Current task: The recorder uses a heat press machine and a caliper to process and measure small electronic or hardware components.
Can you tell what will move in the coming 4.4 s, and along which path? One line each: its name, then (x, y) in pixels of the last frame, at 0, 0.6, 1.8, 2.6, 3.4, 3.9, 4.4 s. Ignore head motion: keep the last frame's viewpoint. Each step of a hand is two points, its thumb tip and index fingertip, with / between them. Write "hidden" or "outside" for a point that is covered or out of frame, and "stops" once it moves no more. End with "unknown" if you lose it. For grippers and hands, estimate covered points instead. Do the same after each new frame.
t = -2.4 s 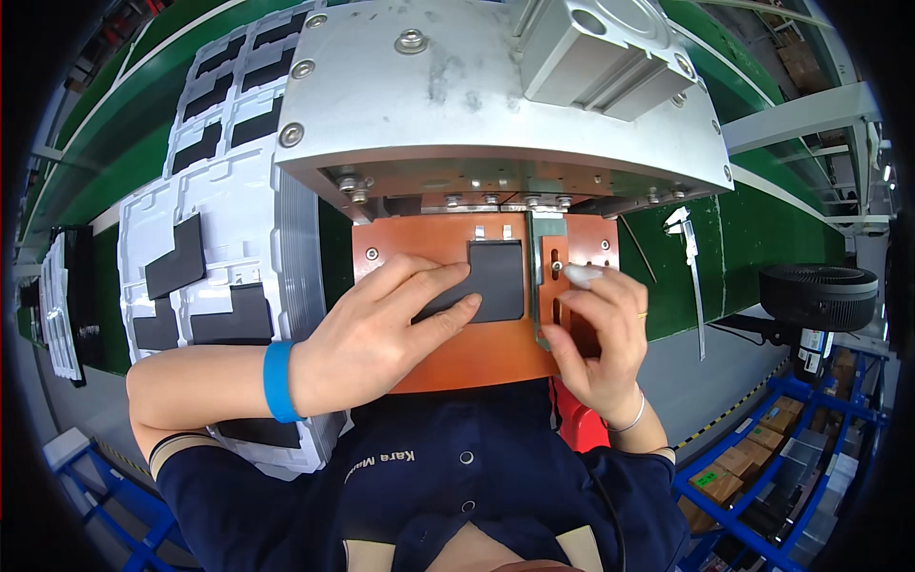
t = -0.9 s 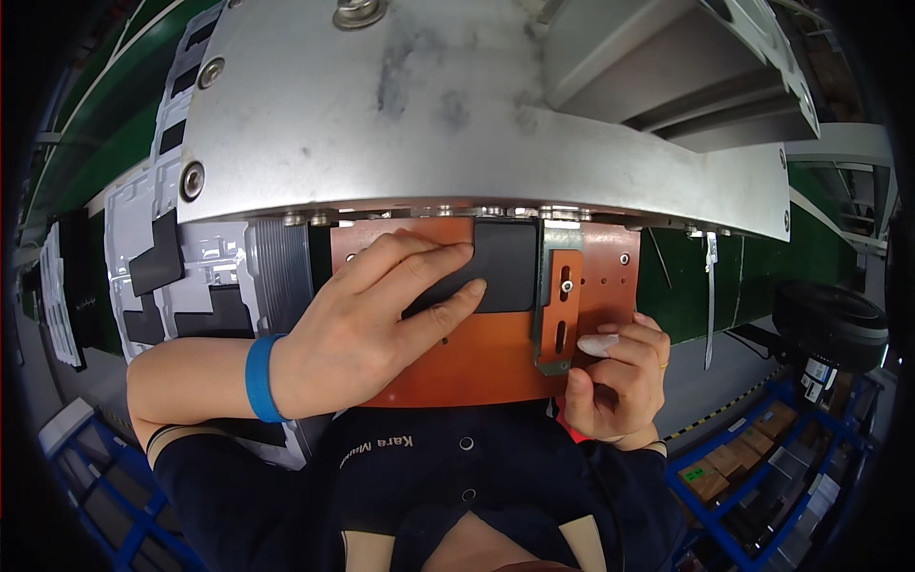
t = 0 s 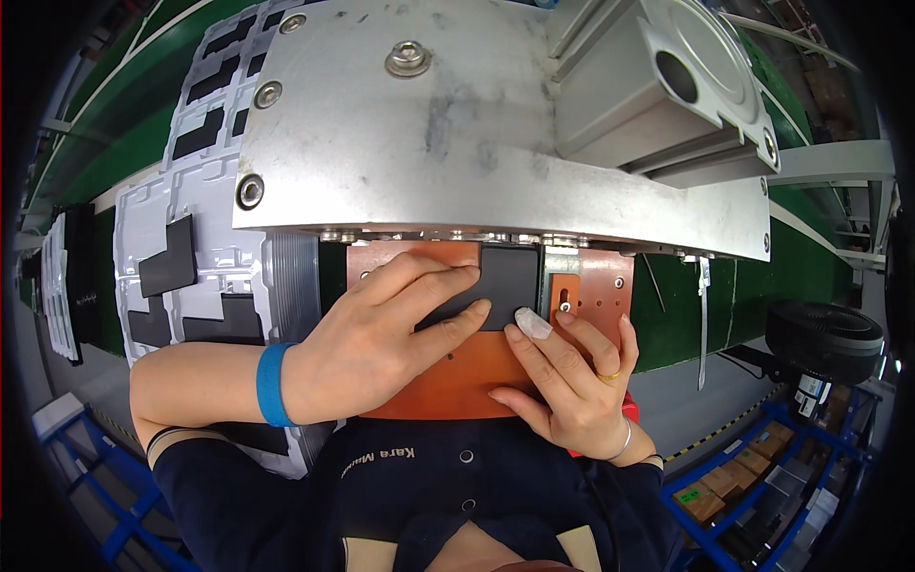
black L-shaped battery cell: (496, 296) (495, 294) (126, 226) (146, 237) stops
black L-shaped battery cell: (170, 265) (170, 265) (170, 265) (174, 260) (471, 369) (490, 321) (467, 322)
left hand: (437, 341)/(475, 310) (439, 335)/(474, 306) (126, 250)/(129, 224) (183, 281)/(173, 239) (407, 373)/(454, 340) (419, 338)/(473, 315) (412, 355)/(466, 330)
right hand: (496, 389)/(515, 333) (495, 387)/(515, 331) (344, 379)/(334, 356) (457, 433)/(428, 411) (504, 411)/(495, 391) (561, 336)/(565, 325) (508, 308)/(501, 270)

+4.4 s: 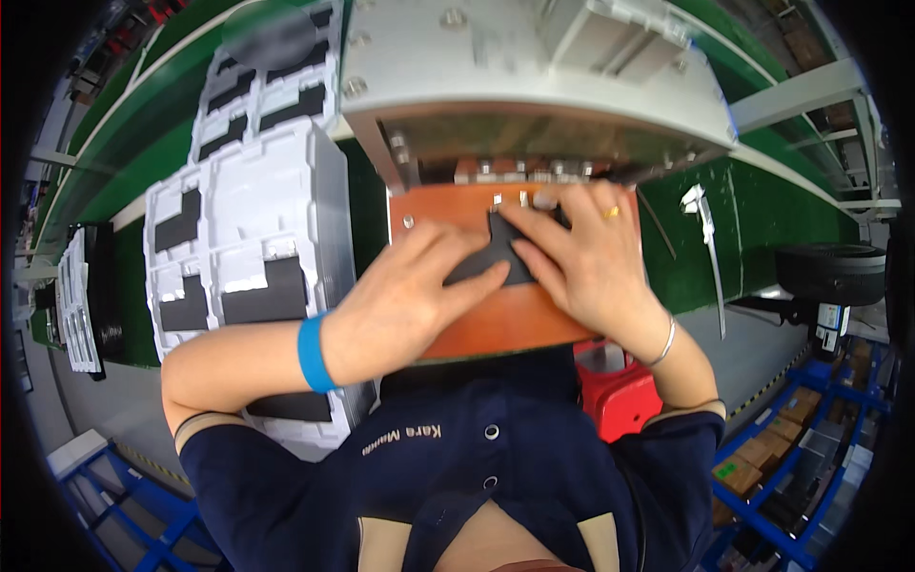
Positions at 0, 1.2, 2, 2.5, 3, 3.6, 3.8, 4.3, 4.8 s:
black L-shaped battery cell: (496, 255) (508, 248) (518, 230) (519, 236) (521, 240) (519, 236) (518, 235) (515, 234) (487, 246)
left hand: (447, 302)/(495, 269) (458, 280)/(493, 259) (465, 288)/(501, 251) (466, 293)/(502, 252) (465, 295)/(500, 257) (465, 297)/(508, 258) (467, 296)/(506, 257) (459, 292)/(494, 253) (423, 298)/(476, 269)
right hand: (530, 249)/(519, 212) (640, 264)/(651, 261) (554, 339)/(546, 272) (561, 355)/(550, 290) (578, 346)/(585, 302) (570, 355)/(578, 315) (552, 352)/(557, 309) (550, 349)/(558, 310) (559, 318)/(562, 265)

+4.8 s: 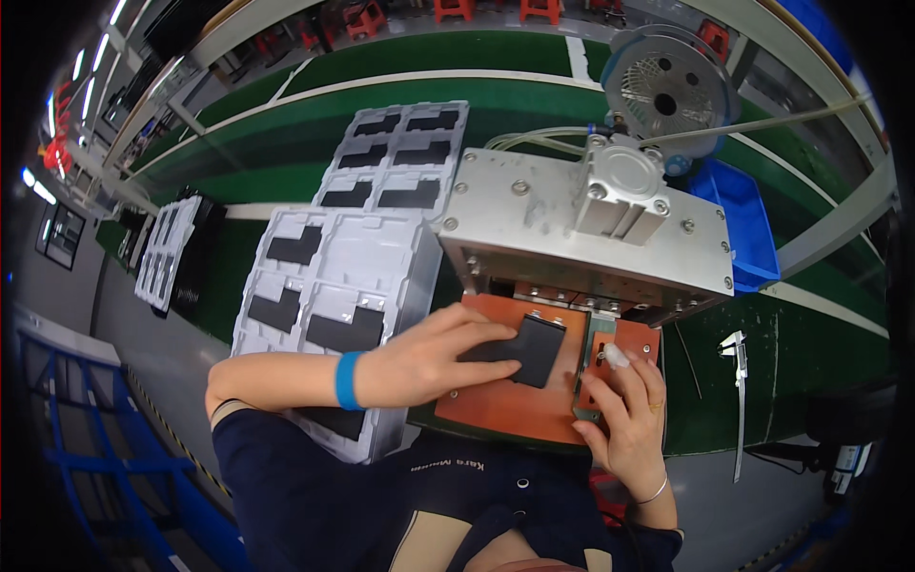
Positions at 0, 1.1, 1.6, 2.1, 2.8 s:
black L-shaped battery cell: (526, 350) (372, 249) stops
left hand: (466, 375)/(512, 364) (349, 267)/(364, 248) (381, 496)/(389, 499) (450, 454)/(448, 448) (453, 426)/(465, 413)
right hand: (571, 424)/(583, 380) (504, 465)/(493, 447) (506, 451)/(513, 431) (570, 423)/(574, 415) (495, 461)/(484, 444)

